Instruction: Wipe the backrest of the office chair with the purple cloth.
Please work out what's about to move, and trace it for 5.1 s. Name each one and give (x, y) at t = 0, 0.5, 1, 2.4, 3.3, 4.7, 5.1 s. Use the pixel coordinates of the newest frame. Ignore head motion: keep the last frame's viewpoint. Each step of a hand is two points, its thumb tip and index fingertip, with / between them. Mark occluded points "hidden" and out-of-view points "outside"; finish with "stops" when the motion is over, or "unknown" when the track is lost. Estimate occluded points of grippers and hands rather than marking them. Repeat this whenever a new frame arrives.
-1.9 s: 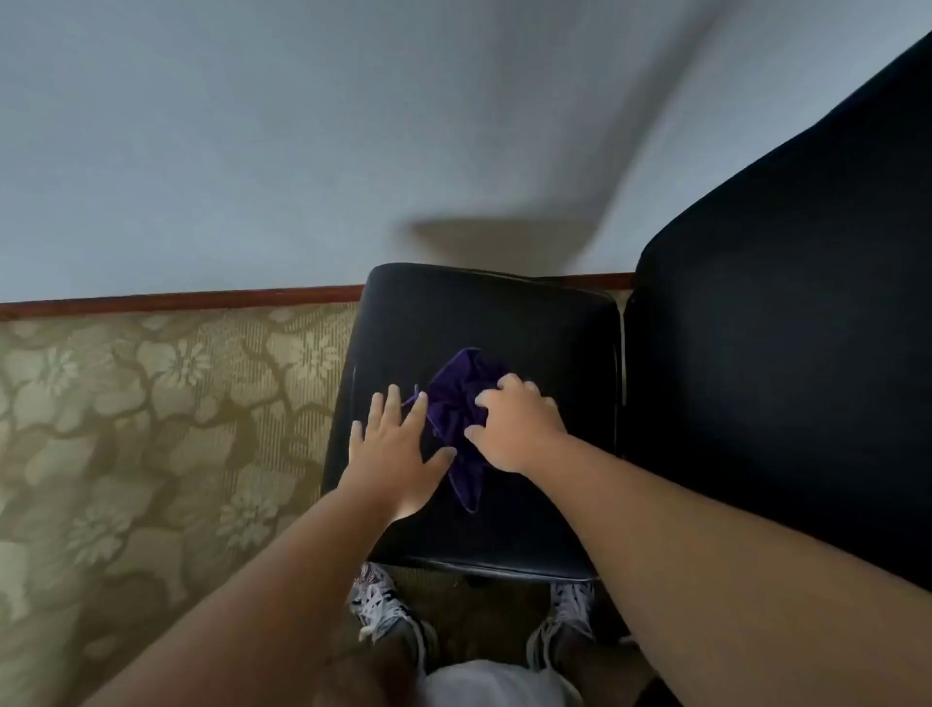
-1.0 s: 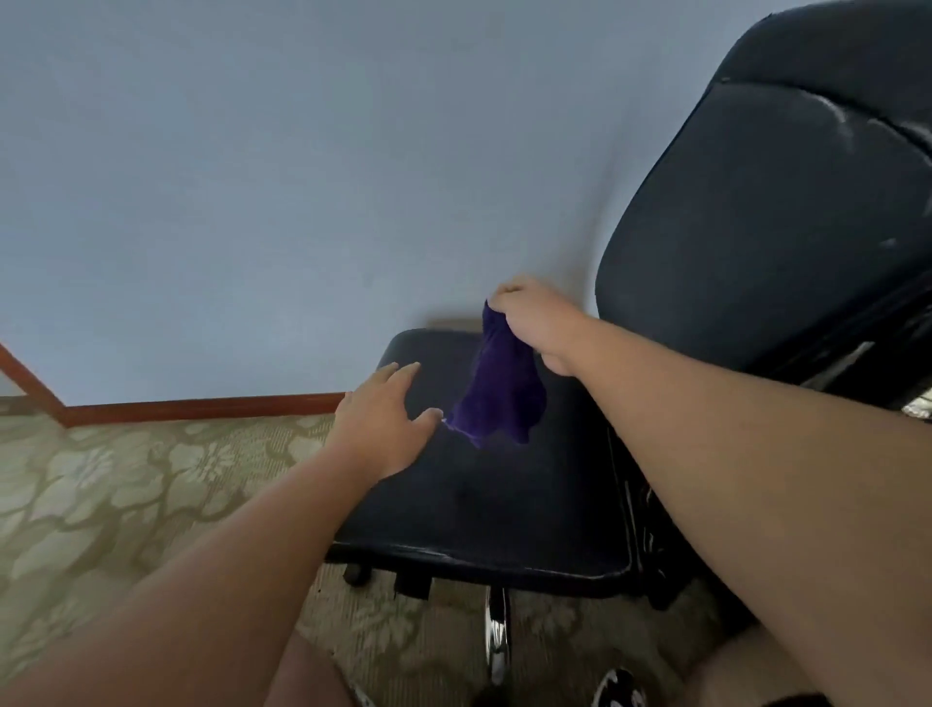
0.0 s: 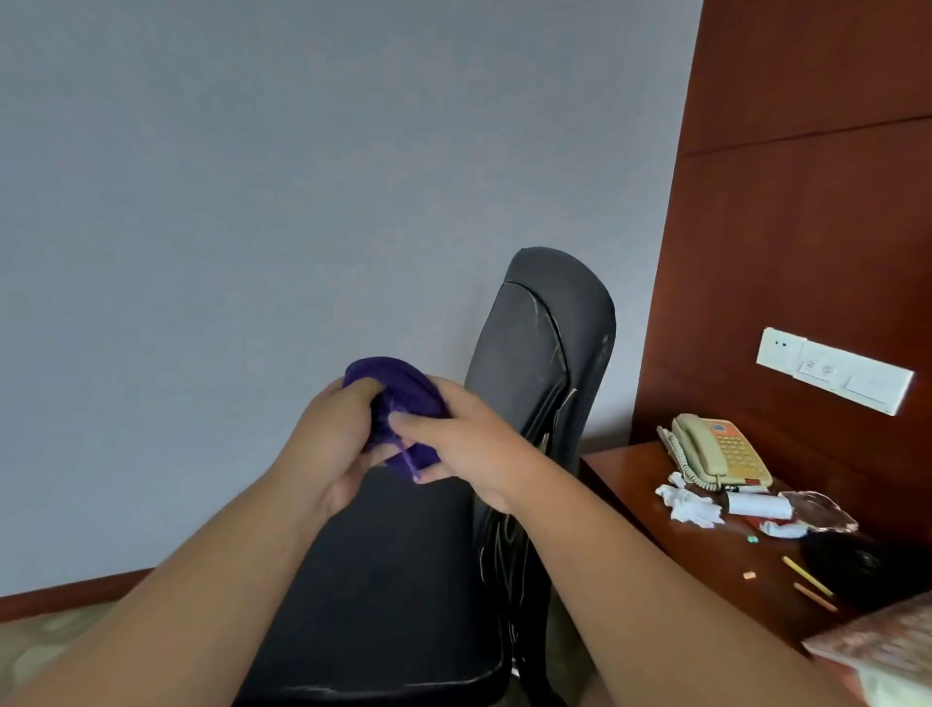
purple cloth: (400, 399) (442, 395) (552, 346) (575, 377) (553, 421) (556, 438) (572, 353)
black office chair: (466, 525) (466, 525) (466, 525) (486, 455) (481, 430) (497, 416) (479, 422)
left hand: (391, 399)/(413, 393) (447, 377)/(466, 373) (567, 336)/(566, 332) (596, 386)/(577, 357) (551, 437)/(550, 396) (558, 446)/(564, 413) (578, 346)/(576, 333)
right hand: (393, 415)/(393, 395) (466, 405)/(440, 386) (583, 296)/(591, 258) (603, 294)/(611, 316) stops

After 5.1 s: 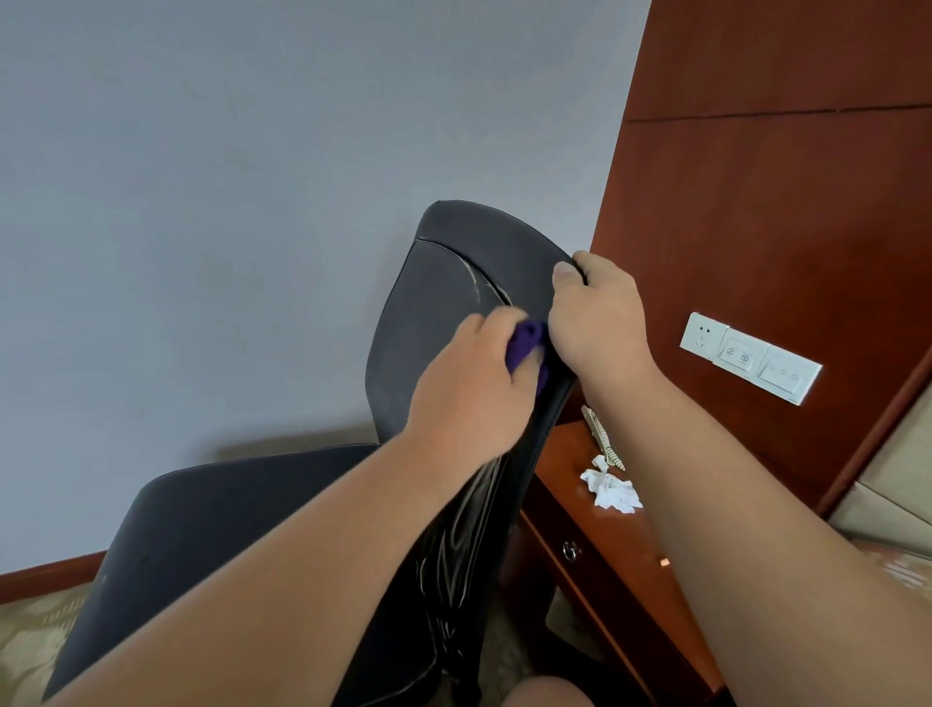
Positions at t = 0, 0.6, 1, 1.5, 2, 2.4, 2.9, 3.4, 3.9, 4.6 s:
purple cloth: (524, 347) (466, 458) (525, 393) (521, 407) (514, 414) (542, 384) (543, 382) (531, 373) (495, 408) (460, 456)
black office chair: (399, 405) (423, 409) (411, 402) (406, 402) (415, 399) (413, 403) (412, 403) (406, 405) (407, 401) (401, 407)
left hand: (533, 340)/(530, 320) (468, 470)/(461, 435) (531, 401)/(518, 369) (512, 424)/(508, 376) (511, 426)/(507, 390) (540, 396)/(531, 358) (545, 393)/(530, 360) (537, 381)/(523, 365) (511, 412)/(497, 396) (482, 457)/(460, 435)
right hand: (568, 269)/(571, 296) (569, 270)/(571, 294) (573, 275)/(582, 297) (572, 274)/(580, 296) (572, 272)/(583, 296) (574, 271)/(584, 295) (574, 271)/(585, 295) (573, 271)/(582, 295) (571, 275)/(581, 298) (557, 281)/(587, 264)

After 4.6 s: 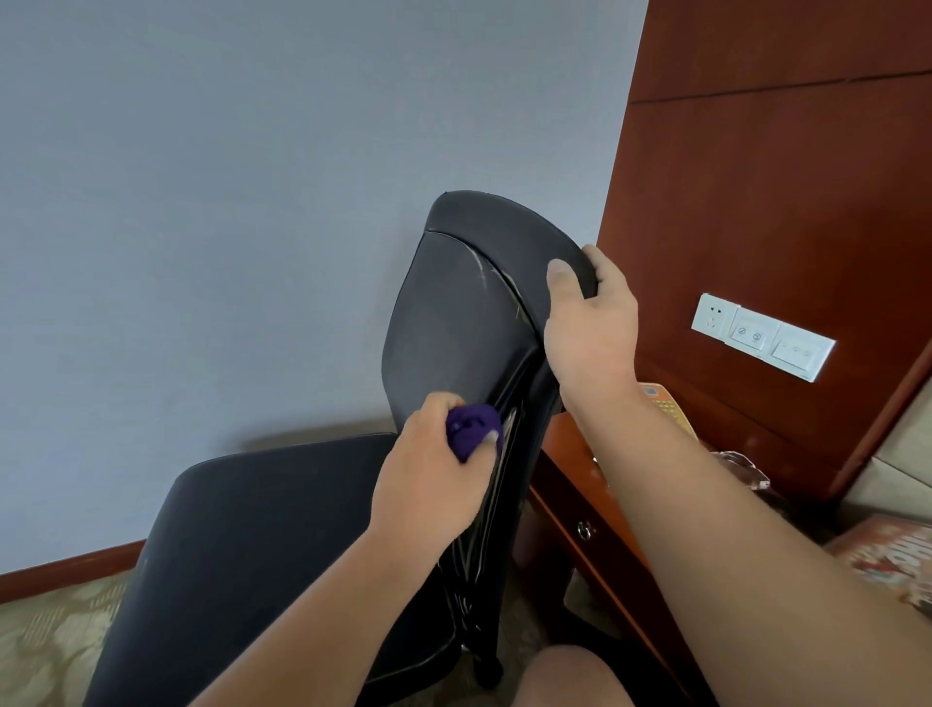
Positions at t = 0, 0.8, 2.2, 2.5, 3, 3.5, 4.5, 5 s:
purple cloth: (472, 430) (511, 399) (533, 418) (528, 442) (527, 463) (525, 465) (516, 498) (502, 437)
black office chair: (415, 386) (417, 407) (414, 403) (426, 401) (432, 404) (430, 407) (435, 416) (423, 398)
left hand: (493, 431)/(471, 411) (530, 402)/(507, 387) (517, 389)/(515, 373) (513, 415)/(510, 406) (508, 423)/(507, 430) (512, 436)/(507, 423) (499, 462)/(500, 459) (500, 442)/(492, 430)

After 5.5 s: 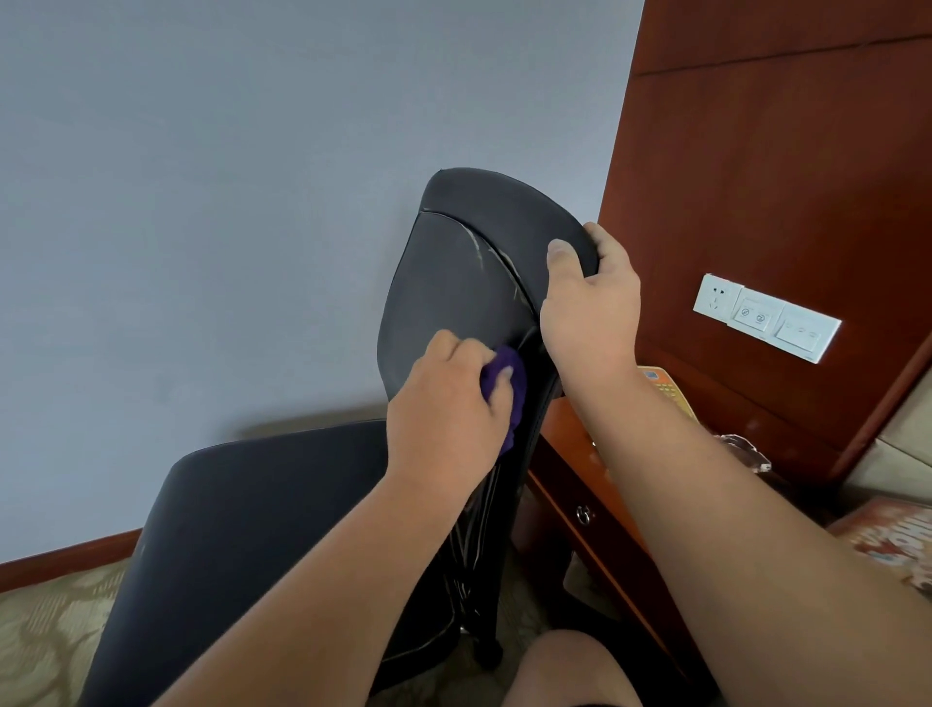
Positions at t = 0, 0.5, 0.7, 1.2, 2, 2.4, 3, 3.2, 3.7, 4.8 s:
purple cloth: (510, 376) (510, 378) (512, 380) (512, 383) (517, 370) (489, 415) (501, 421) (540, 417) (516, 471) (538, 448)
black office chair: (400, 364) (399, 356) (401, 357) (404, 355) (409, 347) (432, 359) (442, 388) (421, 369) (438, 398) (429, 404)
left hand: (505, 360)/(494, 362) (512, 380)/(496, 382) (511, 376)/(497, 369) (512, 384)/(499, 382) (520, 368)/(504, 368) (490, 413)/(485, 410) (520, 451)/(513, 429) (509, 359)/(520, 347) (527, 481)/(512, 454) (513, 424)/(527, 416)
right hand: (553, 241)/(580, 227) (553, 240)/(577, 227) (553, 240)/(579, 226) (557, 241)/(582, 224) (563, 242)/(585, 225) (563, 250)/(586, 233) (557, 241)/(583, 224) (553, 237)/(581, 222) (561, 237)/(582, 223) (527, 387)/(530, 369)

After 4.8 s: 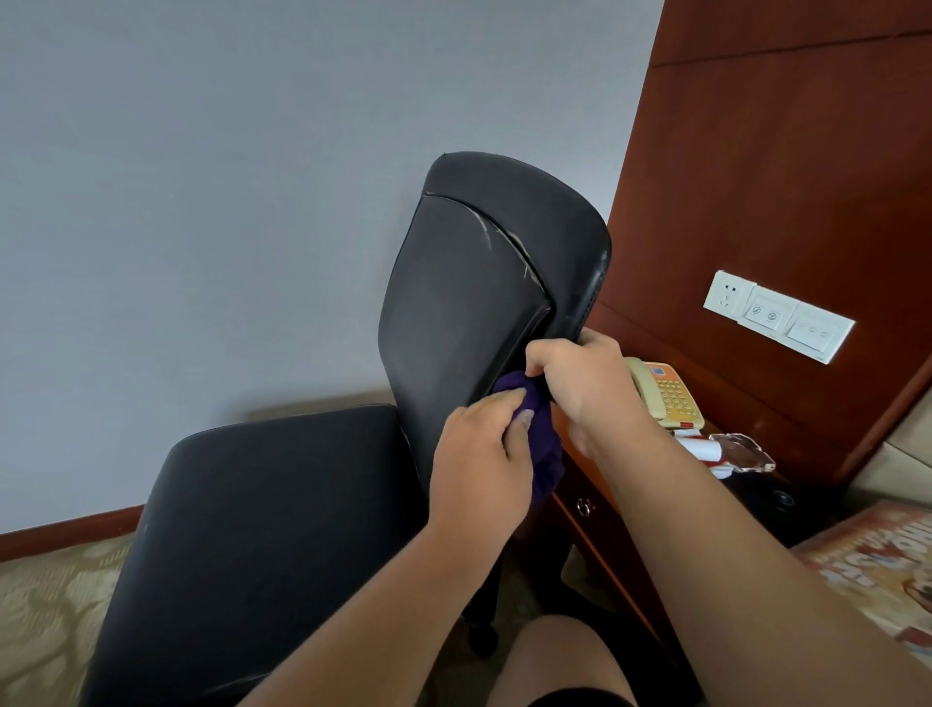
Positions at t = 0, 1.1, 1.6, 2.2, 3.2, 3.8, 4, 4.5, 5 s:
purple cloth: (542, 434) (528, 453) (538, 448) (538, 449) (525, 426) (518, 446) (518, 431) (485, 445) (486, 457)
left hand: (518, 409)/(532, 402) (516, 456)/(522, 426) (517, 443)/(534, 429) (512, 429)/(537, 433) (506, 442)/(518, 419) (499, 453)/(510, 430) (495, 436)/(508, 420) (455, 430)/(472, 435) (477, 446)/(460, 452)
right hand: (533, 373)/(537, 355) (530, 372)/(541, 361) (526, 378)/(545, 367) (523, 374)/(536, 365) (513, 343)/(513, 343) (511, 349)/(510, 340) (513, 350)/(512, 341) (513, 349)/(513, 340) (521, 347)/(522, 336)

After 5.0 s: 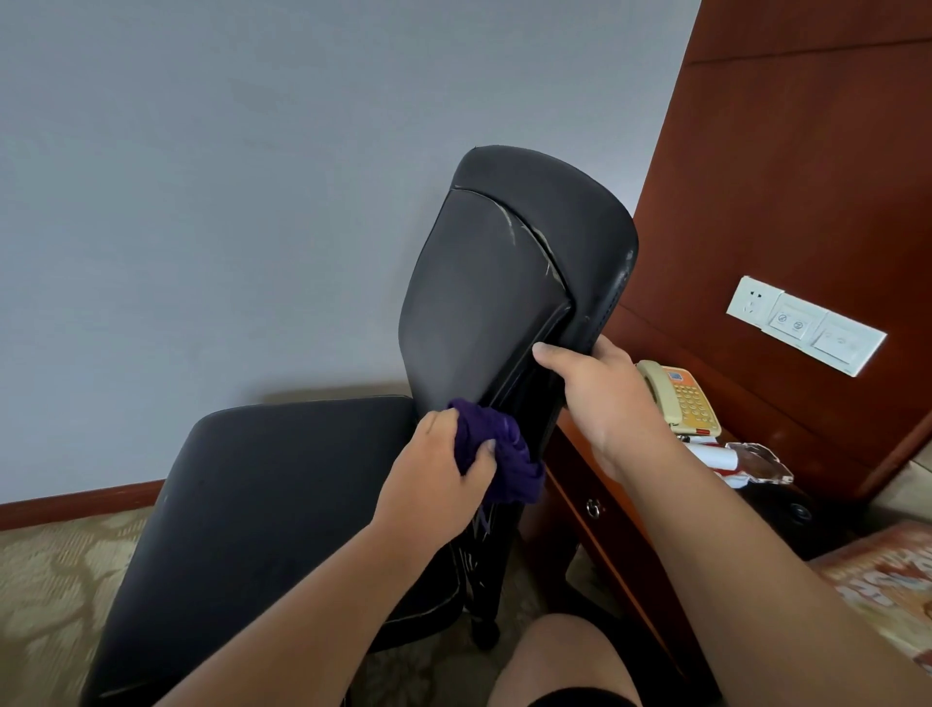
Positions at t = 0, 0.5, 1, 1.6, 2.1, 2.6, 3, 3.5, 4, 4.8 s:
purple cloth: (501, 449) (539, 320) (506, 414) (529, 403) (514, 406) (572, 346) (525, 416) (466, 494) (473, 508) (511, 483)
black office chair: (451, 376) (432, 368) (428, 356) (437, 354) (443, 338) (461, 341) (451, 363) (455, 371) (464, 384) (454, 412)
left hand: (492, 438)/(475, 443) (533, 325)/(532, 340) (516, 372)/(498, 389) (547, 344)/(529, 354) (523, 365)/(508, 369) (580, 295)/(562, 290) (532, 374)/(516, 373) (494, 414)/(471, 432) (491, 439)/(470, 449) (503, 479)/(508, 460)
right hand: (542, 341)/(544, 331) (549, 347)/(535, 346) (567, 371)/(557, 372) (580, 310)/(548, 328) (594, 275)/(558, 299) (593, 292)/(560, 305) (596, 295)/(560, 311) (581, 313)/(564, 360) (578, 324)/(573, 372) (569, 335)/(565, 385)

